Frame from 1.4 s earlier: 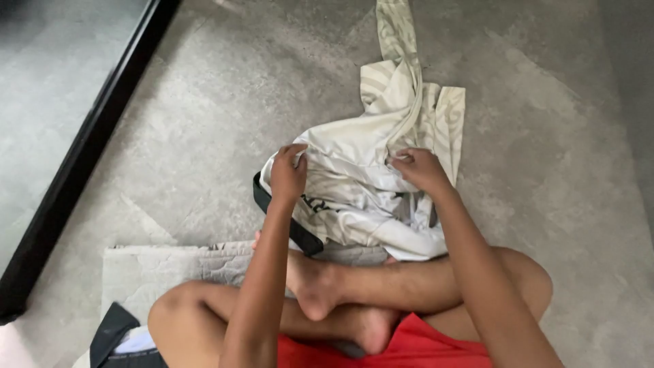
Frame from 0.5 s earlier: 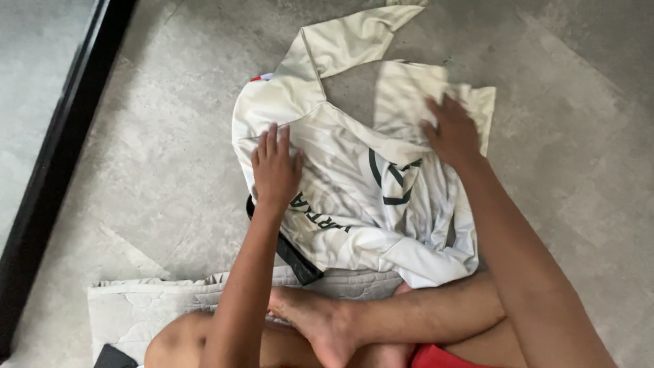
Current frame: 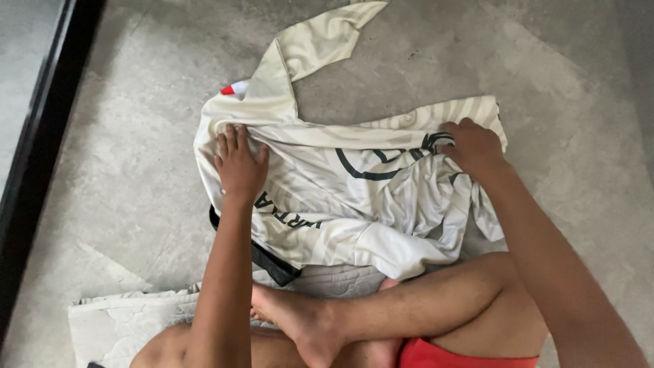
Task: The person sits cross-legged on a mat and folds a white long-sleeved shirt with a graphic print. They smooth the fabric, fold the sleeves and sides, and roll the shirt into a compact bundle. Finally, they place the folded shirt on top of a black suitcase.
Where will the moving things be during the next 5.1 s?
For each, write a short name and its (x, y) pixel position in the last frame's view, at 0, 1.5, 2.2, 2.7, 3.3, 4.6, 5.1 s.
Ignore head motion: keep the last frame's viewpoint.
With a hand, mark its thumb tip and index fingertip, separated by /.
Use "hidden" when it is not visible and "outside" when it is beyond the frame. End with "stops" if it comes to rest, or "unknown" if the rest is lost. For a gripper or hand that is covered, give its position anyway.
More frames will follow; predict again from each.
white long-sleeved shirt with graphic print: (353, 179) (347, 157) (339, 169) (340, 168) (356, 174) (359, 179) (358, 163)
left hand: (266, 148)/(242, 128) (271, 219)/(265, 231) (290, 244)/(273, 226) (284, 246)/(261, 237) (275, 253)/(262, 245) (286, 227)/(268, 203) (294, 173)/(276, 147)
right hand: (441, 148)/(443, 128) (379, 258)/(373, 246) (450, 212)/(458, 188) (430, 208)/(431, 184) (449, 208)/(466, 213) (419, 213)/(426, 182) (399, 187)/(413, 151)

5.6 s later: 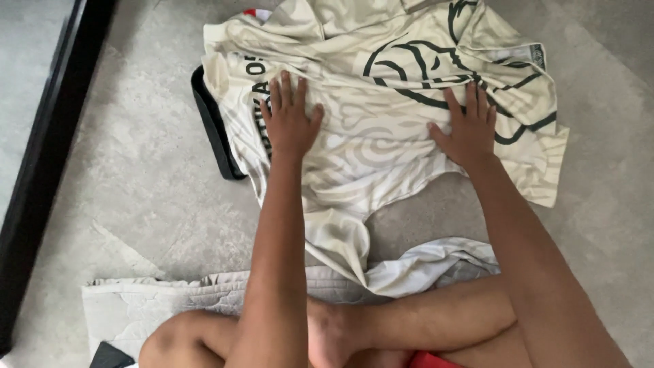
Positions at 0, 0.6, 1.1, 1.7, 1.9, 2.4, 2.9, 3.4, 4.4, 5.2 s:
white long-sleeved shirt with graphic print: (380, 107) (381, 124) (379, 136) (386, 146) (385, 141) (391, 159) (382, 173) (368, 164) (369, 158) (376, 159)
left hand: (319, 107)/(302, 79) (282, 205)/(247, 193) (323, 241)/(316, 238) (322, 239)/(311, 240) (322, 236)/(309, 243) (300, 229)/(280, 216) (285, 228)/(269, 219) (276, 239)/(276, 236) (294, 258)/(275, 237) (260, 242)/(256, 243)
right hand: (431, 127)/(448, 89) (338, 277)/(335, 269) (531, 196)/(552, 190) (556, 187)/(555, 184) (563, 196)/(557, 196) (393, 281)/(393, 263) (364, 306)/(359, 284) (416, 278)/(424, 248) (338, 234)/(342, 206) (345, 238)/(348, 217)

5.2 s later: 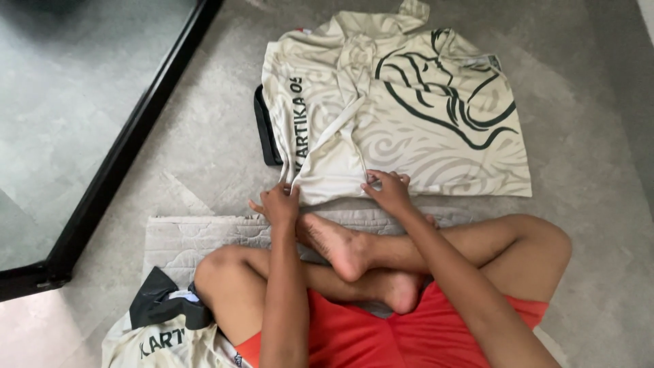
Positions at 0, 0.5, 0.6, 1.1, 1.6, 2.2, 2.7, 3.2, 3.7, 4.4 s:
white long-sleeved shirt with graphic print: (388, 118) (390, 119) (388, 122) (384, 113) (372, 110) (364, 102) (369, 101) (376, 108) (381, 102) (378, 102)
left hand: (296, 187)/(292, 190) (317, 184)/(313, 172) (334, 179)/(334, 172) (347, 166)/(325, 153) stops
right hand: (364, 186)/(366, 172) (367, 186)/(368, 178) (369, 181)/(368, 173) (368, 137)/(371, 130) (363, 57)/(359, 58) (335, 38)/(344, 47) (356, 25)/(362, 30) (365, 38)/(360, 44) (384, 20)/(399, 19) (429, 59)/(431, 59)

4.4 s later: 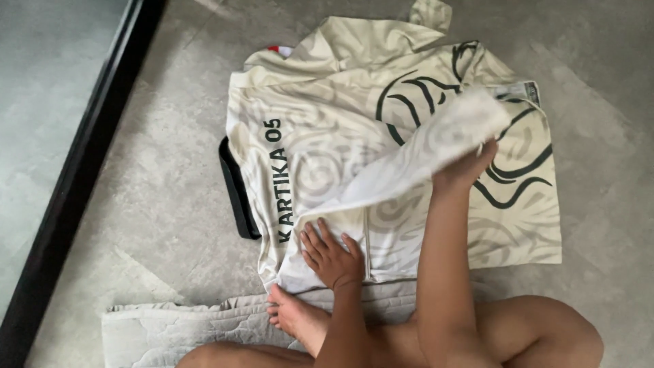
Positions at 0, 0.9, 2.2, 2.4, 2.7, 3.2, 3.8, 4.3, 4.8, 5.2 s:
white long-sleeved shirt with graphic print: (388, 164) (401, 179) (397, 177) (395, 175) (397, 179) (400, 182) (394, 173) (399, 176) (402, 181) (398, 164)
left hand: (345, 237)/(320, 221) (339, 253)/(334, 244) (357, 279)/(353, 274) (366, 287)/(357, 280) (361, 275)/(355, 269) (356, 270)/(341, 248) (362, 277)/(350, 258) (369, 282)/(348, 255) (415, 222)/(400, 195) (418, 220)/(404, 191)
right hand: (460, 113)/(463, 108) (521, 217)/(525, 211) (553, 223)/(548, 225) (550, 232)/(547, 230) (555, 226)/(564, 220) (498, 235)/(518, 208) (542, 239)/(565, 232) (547, 248)/(558, 240) (499, 203)/(506, 181) (481, 109)/(476, 100)

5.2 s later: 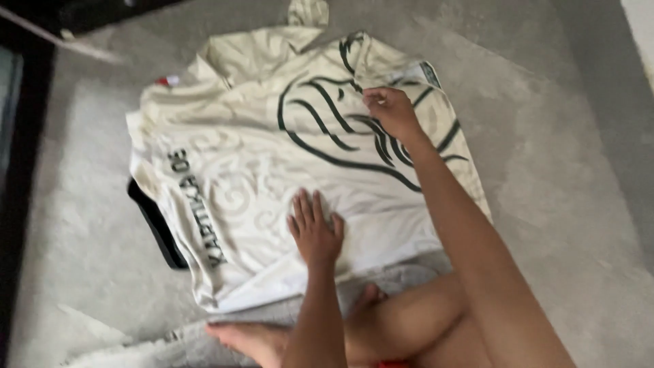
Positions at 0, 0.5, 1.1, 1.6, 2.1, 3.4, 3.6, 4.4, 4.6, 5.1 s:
white long-sleeved shirt with graphic print: (301, 169) (303, 156) (302, 155) (299, 146) (297, 152) (310, 173) (310, 179) (309, 181) (308, 179) (308, 175)
left hand: (335, 219)/(315, 193) (337, 211)/(316, 187) (337, 218)/(316, 197) (336, 218)/(328, 202) (335, 217)/(316, 191) (303, 223)/(296, 197) (260, 271)/(245, 246) (292, 285)/(290, 272) (289, 275)/(286, 269) (285, 274)/(280, 268)
right hand: (367, 98)/(364, 90) (374, 45)/(375, 19) (201, 146)/(187, 125) (175, 110)/(164, 87) (333, 155)/(332, 120) (362, 249)/(357, 224) (375, 231)/(376, 209) (382, 263)/(375, 247) (386, 263)/(374, 244) (383, 261)/(371, 238)

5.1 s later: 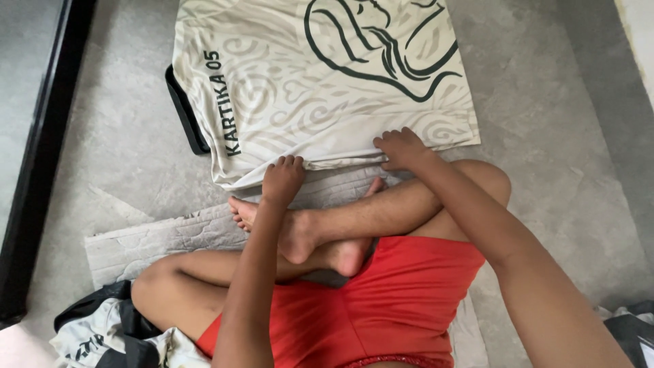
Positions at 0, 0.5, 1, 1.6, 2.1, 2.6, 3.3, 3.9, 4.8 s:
white long-sleeved shirt with graphic print: (322, 77) (325, 73) (324, 71) (322, 80) (320, 61) (315, 48) (322, 72) stops
left hand: (299, 172)/(295, 168) (295, 177)/(288, 168) (284, 173)/(279, 168) (276, 176)/(273, 171) (273, 122)/(264, 123) (256, 88)/(246, 83) (230, 168)/(216, 154) (222, 170)/(214, 174) (276, 134)/(272, 131)
right hand: (386, 164)/(376, 145) (403, 151)/(391, 137) (422, 140)/(418, 134) (420, 142)/(421, 138) (400, 94)/(416, 86) (392, 79)/(399, 54) (377, 140)/(373, 135) (370, 145)/(369, 133) (418, 86)/(415, 84)

